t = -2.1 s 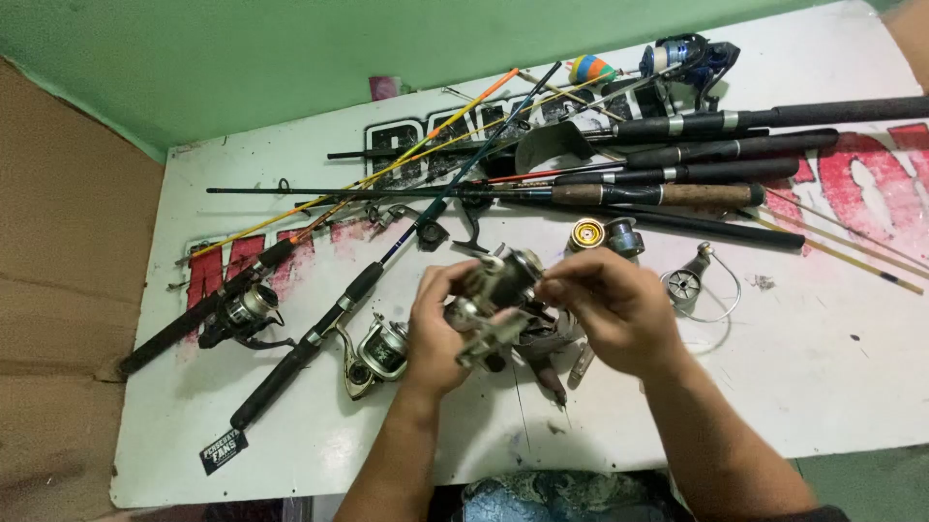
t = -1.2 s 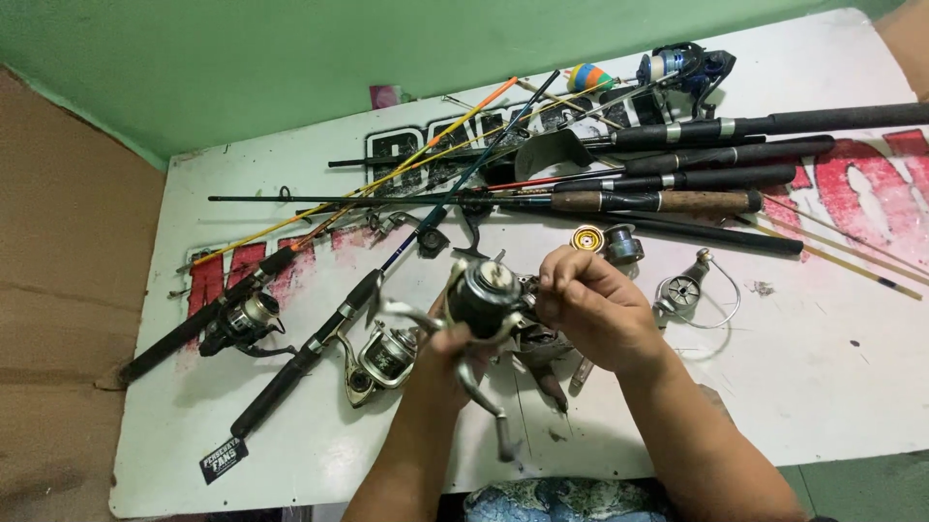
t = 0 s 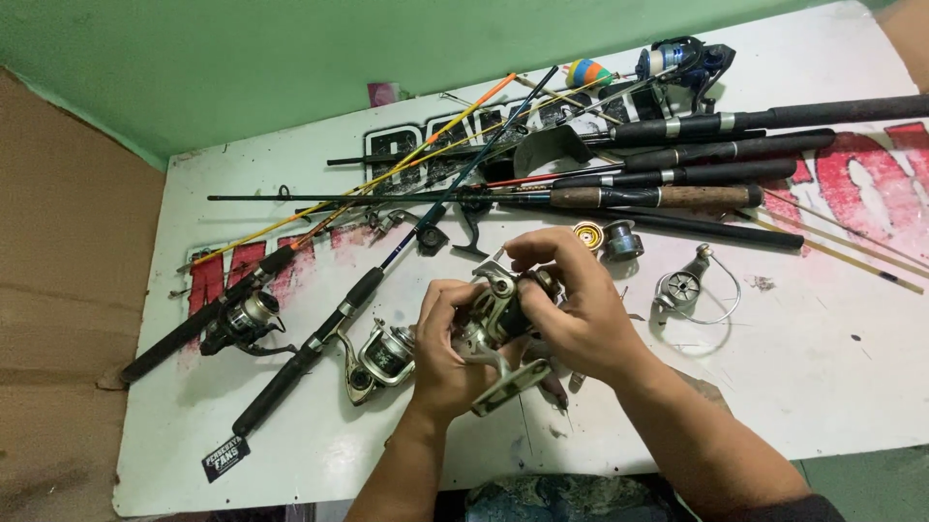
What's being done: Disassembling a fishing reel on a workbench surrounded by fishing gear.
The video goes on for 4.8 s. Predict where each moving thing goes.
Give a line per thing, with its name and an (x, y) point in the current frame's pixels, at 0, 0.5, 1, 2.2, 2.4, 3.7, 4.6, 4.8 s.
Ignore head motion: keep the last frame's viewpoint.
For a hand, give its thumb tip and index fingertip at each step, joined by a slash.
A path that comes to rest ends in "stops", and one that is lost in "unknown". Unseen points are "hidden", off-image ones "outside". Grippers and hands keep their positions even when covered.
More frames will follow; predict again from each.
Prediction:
silver spinning reel body with crank handle: (476, 334) (458, 313) (457, 313) (481, 325) (481, 326) (465, 333) (469, 326) (467, 325)
black reel spool with dark line: (528, 299) (485, 267) (460, 250) (534, 292) (524, 297) (510, 303) stops
champagne metal reel rotor: (499, 300) (471, 291) (462, 282) (502, 300) (497, 304) (485, 307) stops
small silver drag knob: hidden (497, 250) (461, 226) (550, 280) (547, 285) (535, 295) stops
left hand: (527, 336)/(491, 289) (489, 303)/(469, 268) (442, 285)/(456, 266) (516, 322)/(500, 288) (517, 327)/(497, 290) (504, 341)/(491, 287) (500, 331)/(499, 290) (498, 330)/(497, 289)
right hand: (520, 285)/(508, 248) (538, 288)/(536, 229) (520, 333)/(506, 288) (515, 327)/(522, 266) (522, 330)/(521, 260) (536, 311)/(530, 292) (536, 315)/(527, 276) (541, 322)/(520, 290)

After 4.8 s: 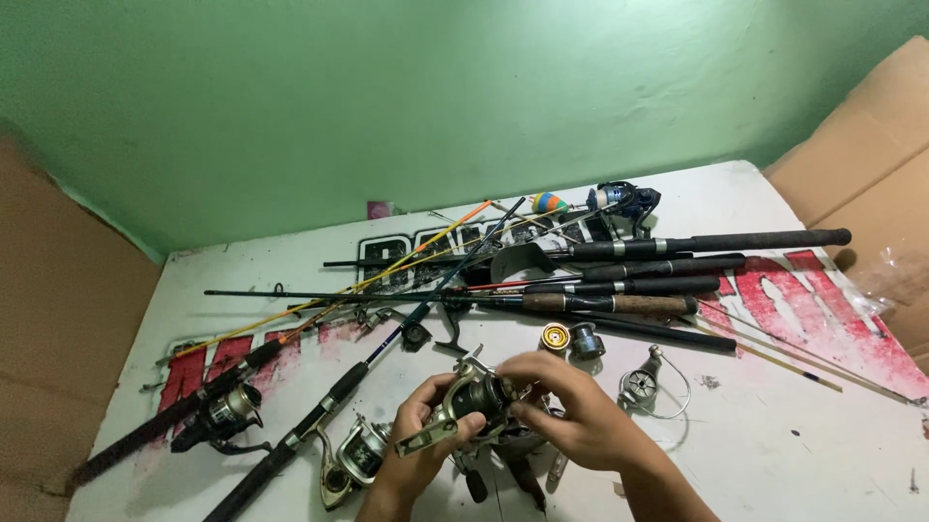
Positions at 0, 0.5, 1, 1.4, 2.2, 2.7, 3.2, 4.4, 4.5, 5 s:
right hand: (514, 410)/(496, 380) (514, 404)/(497, 379) (510, 393)/(498, 365) (511, 410)/(495, 358) (514, 413)/(493, 373) (510, 410)/(493, 383) (507, 403)/(489, 385) (515, 407)/(498, 374) (512, 396)/(503, 381) (514, 401)/(499, 363)

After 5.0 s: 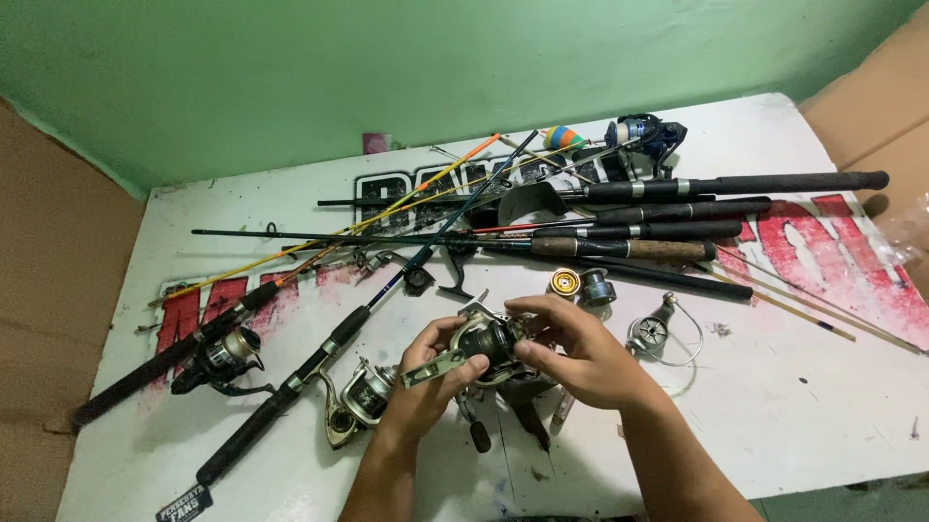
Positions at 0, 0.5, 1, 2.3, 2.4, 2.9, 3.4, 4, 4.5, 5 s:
right hand: (520, 347)/(505, 309) (531, 362)/(504, 341) (528, 364)/(514, 346) (522, 362)/(503, 338) (514, 358)/(499, 311) (526, 360)/(504, 334) (515, 346)/(502, 324) (518, 347)/(508, 330) (526, 356)/(506, 324) (521, 347)/(513, 333)

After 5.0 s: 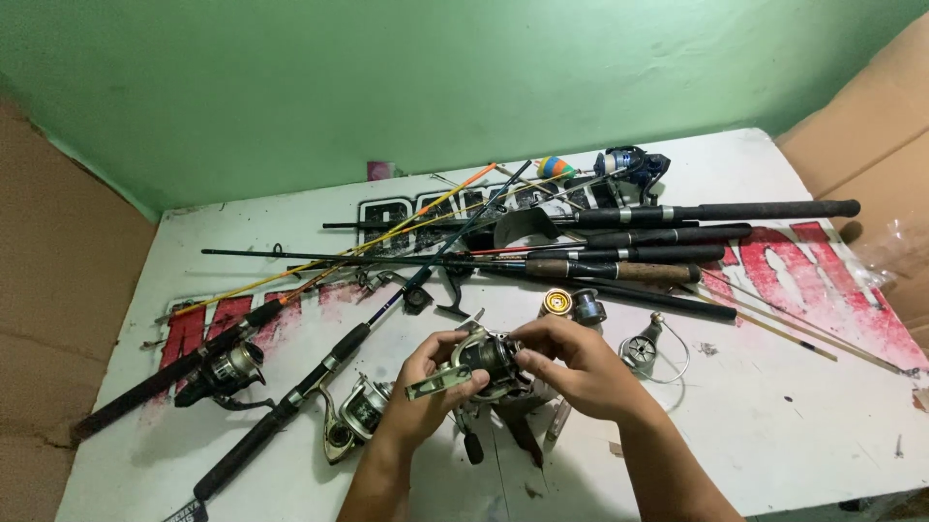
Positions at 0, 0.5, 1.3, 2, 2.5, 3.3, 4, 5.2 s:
silver spinning reel body with crank handle: (454, 374) (454, 373) (452, 375) (454, 376) (453, 376) (451, 374) (453, 373) (433, 354)
black reel spool with dark line: (491, 357) (490, 355) (488, 358) (488, 357) (488, 360) (487, 355) (488, 356) (462, 327)
champagne metal reel rotor: (469, 358) (468, 357) (465, 360) (465, 359) (466, 361) (465, 358) (466, 359) (451, 343)
small silver drag knob: (515, 349) (515, 347) (513, 352) (514, 351) (514, 353) (513, 347) (515, 351) (551, 316)
left hand: (481, 380)/(471, 338) (477, 379)/(470, 340) (475, 380)/(471, 344) (476, 381)/(471, 344) (475, 380)/(470, 343) (477, 379)/(468, 342) (476, 380)/(470, 340) (447, 351)/(454, 366)
right hand: (519, 360)/(511, 348) (519, 363)/(506, 338) (534, 378)/(516, 360) (515, 362)/(506, 341) (530, 377)/(508, 352) (517, 361)/(508, 338) (525, 374)/(507, 348) (548, 337)/(545, 317)

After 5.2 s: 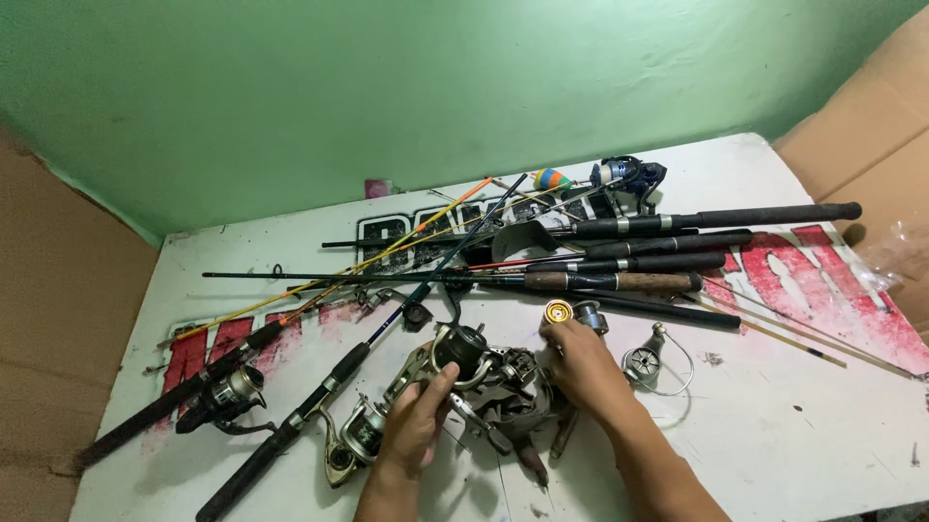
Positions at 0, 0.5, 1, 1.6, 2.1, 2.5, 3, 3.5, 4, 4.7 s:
silver spinning reel body with crank handle: (433, 377) (437, 395) (450, 399) (432, 403) (434, 408) (441, 397) (462, 395) (451, 394) (436, 381) (432, 391)
black reel spool with dark line: (460, 349) (469, 365) (500, 364) (572, 359) (560, 355) (556, 354) (557, 363) stops
champagne metal reel rotor: (450, 365) (454, 379) (471, 375) (447, 376) (449, 379) (461, 373) (496, 381) (483, 369) (534, 341) (559, 327)
left hand: (446, 374)/(454, 389) (461, 397)/(459, 349) (489, 404)/(464, 354) (435, 397)/(431, 357) (438, 405)/(434, 357) (452, 403)/(451, 349) (478, 398)/(484, 394) (477, 388)/(465, 357) (430, 381)/(429, 359) (402, 372)/(427, 360)
right hand: (547, 355)/(544, 335) (526, 372)/(522, 330) (508, 382)/(503, 329) (566, 379)/(567, 335) (555, 374)/(554, 330) (537, 366)/(542, 330) (504, 403)/(498, 348) (483, 397)/(504, 335) (524, 377)/(544, 319) (549, 345)/(563, 307)

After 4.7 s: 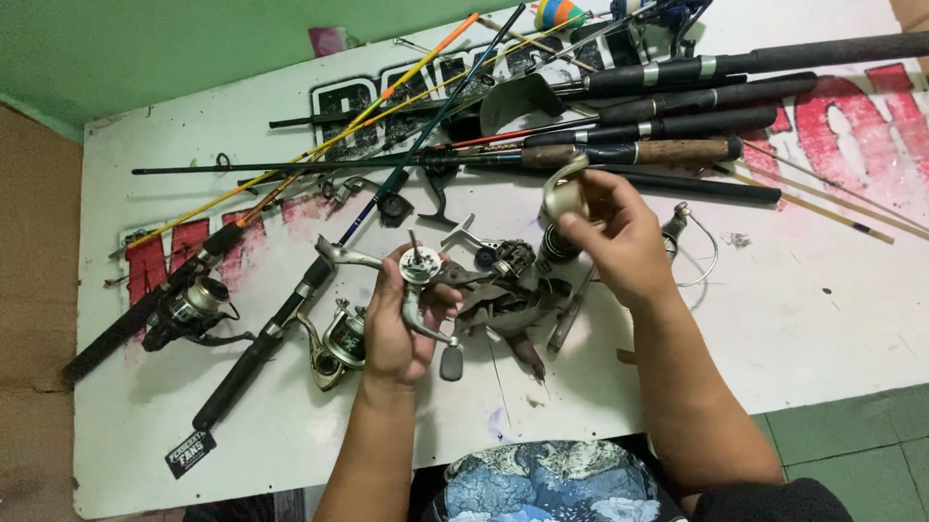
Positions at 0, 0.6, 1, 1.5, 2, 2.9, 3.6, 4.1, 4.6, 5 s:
silver spinning reel body with crank handle: (418, 278) (429, 287) (411, 283) (394, 306) (396, 315) (423, 298) (435, 273) stops
champagne metal reel rotor: (565, 202) (518, 223) stops
left hand: (381, 261)/(411, 245) (386, 264)/(432, 247) (371, 261)/(418, 251) (351, 288)/(401, 276) (358, 299)/(404, 288) (378, 283)/(424, 264) (404, 261)/(441, 248) (401, 251)/(437, 239) stops
right hand: (552, 224)/(572, 175) (507, 246)/(521, 206) (569, 211)/(569, 193) (550, 223)/(549, 215) (609, 196)/(609, 186) (511, 288)/(504, 270) (477, 324)/(493, 319) (493, 351)/(501, 325) (501, 365)/(503, 340) (510, 349)/(500, 334)

